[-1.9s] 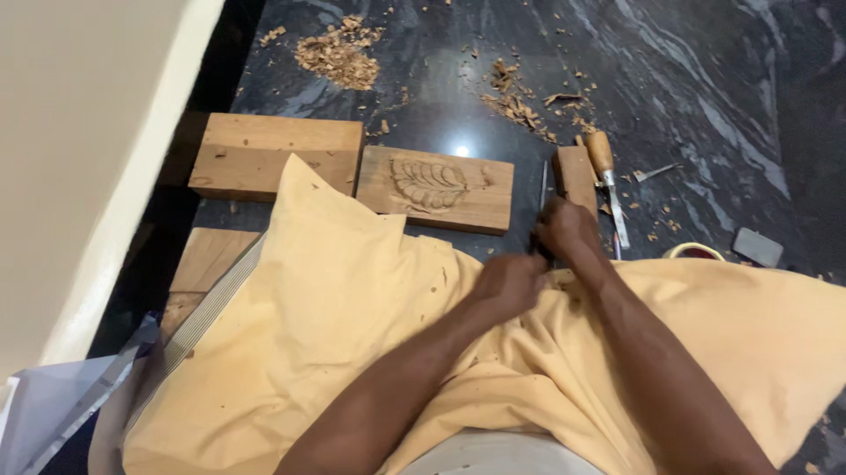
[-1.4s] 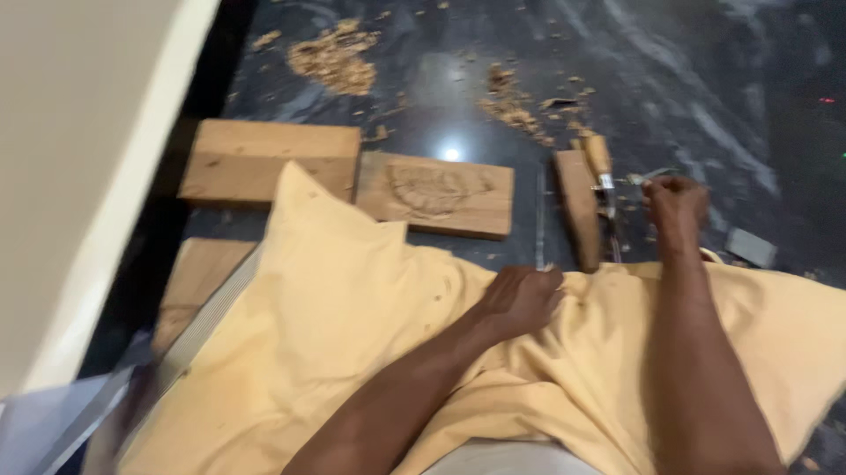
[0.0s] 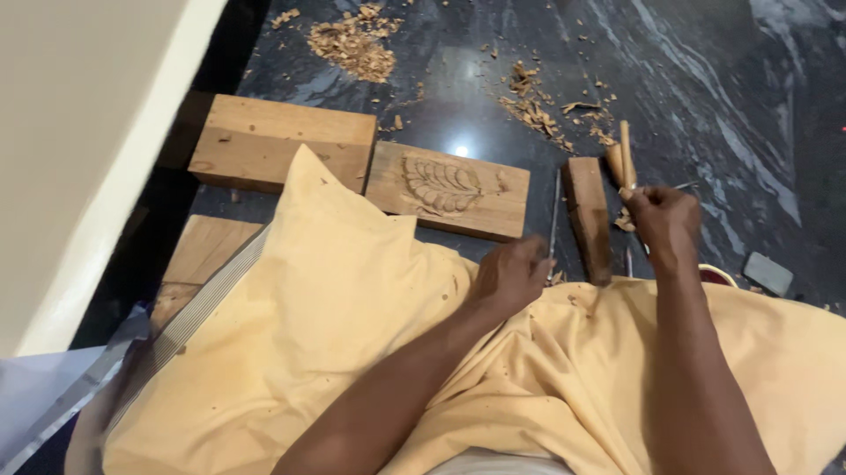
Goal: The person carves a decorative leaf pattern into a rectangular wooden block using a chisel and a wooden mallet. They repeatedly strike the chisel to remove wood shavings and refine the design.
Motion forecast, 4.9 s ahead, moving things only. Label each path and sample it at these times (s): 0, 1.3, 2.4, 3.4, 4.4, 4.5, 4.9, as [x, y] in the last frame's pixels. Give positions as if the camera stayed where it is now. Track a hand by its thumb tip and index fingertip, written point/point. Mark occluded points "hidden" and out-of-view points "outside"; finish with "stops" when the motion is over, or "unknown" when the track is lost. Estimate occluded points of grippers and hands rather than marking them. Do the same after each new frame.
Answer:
wooden block mallet: [588, 218] [601, 223] [678, 218] [589, 206] [637, 197] [638, 196] [582, 193]
small chisel with slim wooden handle: [628, 172] [496, 174] [538, 191] [535, 192] [537, 188] [538, 187] [530, 185]
left hand: [551, 261]/[541, 257] [508, 181]/[516, 165] [551, 198]/[553, 189] [547, 203]/[549, 189] [547, 202]/[553, 185] [547, 201]/[552, 188] [545, 195]/[547, 182]
right hand: [626, 197]/[631, 200] [588, 248]/[611, 241] [645, 270]/[665, 238] [590, 257]/[631, 198] [616, 247]/[669, 193] [616, 249]/[672, 194] [601, 248]/[637, 182]

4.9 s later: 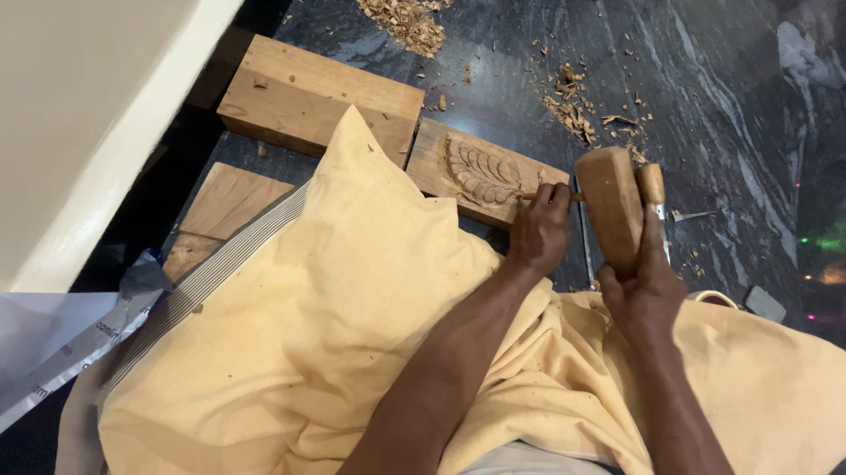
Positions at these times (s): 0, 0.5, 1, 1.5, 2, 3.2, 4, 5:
wooden block mallet: [613, 214] [606, 219] [681, 217] [686, 222] [626, 221] [680, 227] [610, 231] [675, 232]
left hand: [562, 209]/[567, 196] [557, 211]/[563, 197] [567, 216]/[577, 202] [564, 215]/[573, 204] [558, 215]/[567, 202] [569, 215]/[571, 215] [558, 225]/[567, 210] [553, 224]/[561, 207]
right hand: [608, 269]/[657, 212] [596, 272]/[647, 214] [629, 266]/[693, 219] [631, 266]/[701, 226] [607, 275]/[659, 224] [632, 274]/[696, 228] [603, 289]/[650, 232] [627, 273]/[708, 230]

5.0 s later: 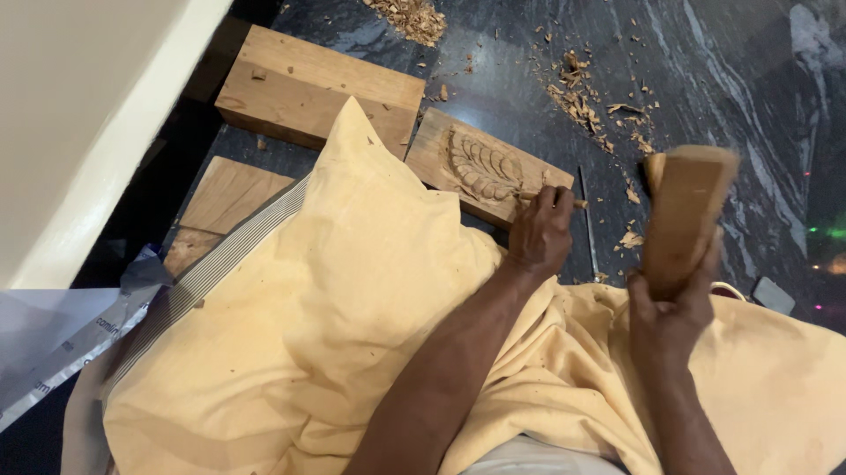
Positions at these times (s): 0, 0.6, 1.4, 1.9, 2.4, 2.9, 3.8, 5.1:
wooden block mallet: [685, 224] [673, 220] [667, 217] [649, 215] [688, 219] [641, 221] [680, 222] [641, 225]
small chisel with slim wooden handle: [550, 199] [562, 204] [547, 195] [546, 200] [545, 193] [572, 209] [543, 200] [539, 199]
left hand: [558, 215]/[567, 198] [567, 218]/[577, 201] [549, 207]/[558, 194] [559, 209]/[568, 192] [546, 208]/[555, 194] [582, 213]/[590, 198] [549, 214]/[556, 200] [548, 215]/[554, 195]
right hand: [634, 266]/[720, 222] [626, 268]/[702, 222] [618, 267]/[700, 219] [608, 266]/[679, 221] [628, 265]/[711, 229] [606, 275]/[671, 227] [625, 268]/[707, 232] [602, 271]/[667, 232]

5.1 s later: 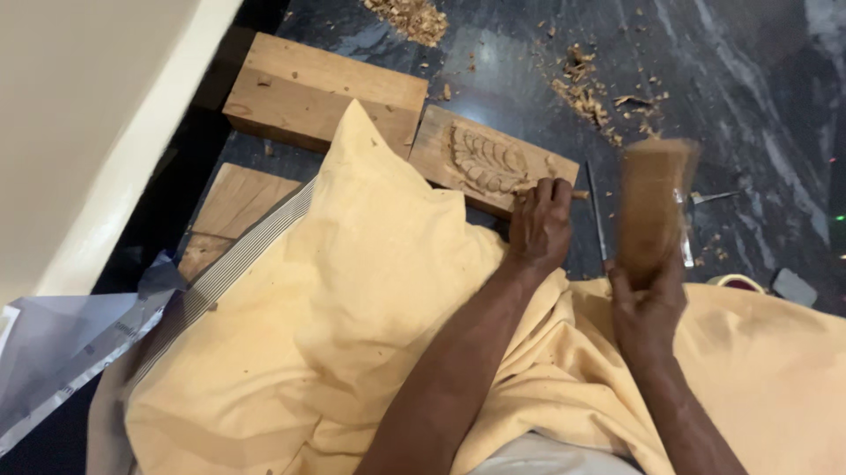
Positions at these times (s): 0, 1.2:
wooden block mallet: [652, 215] [701, 208]
right hand: [613, 264]/[678, 222] [639, 260]/[718, 216]

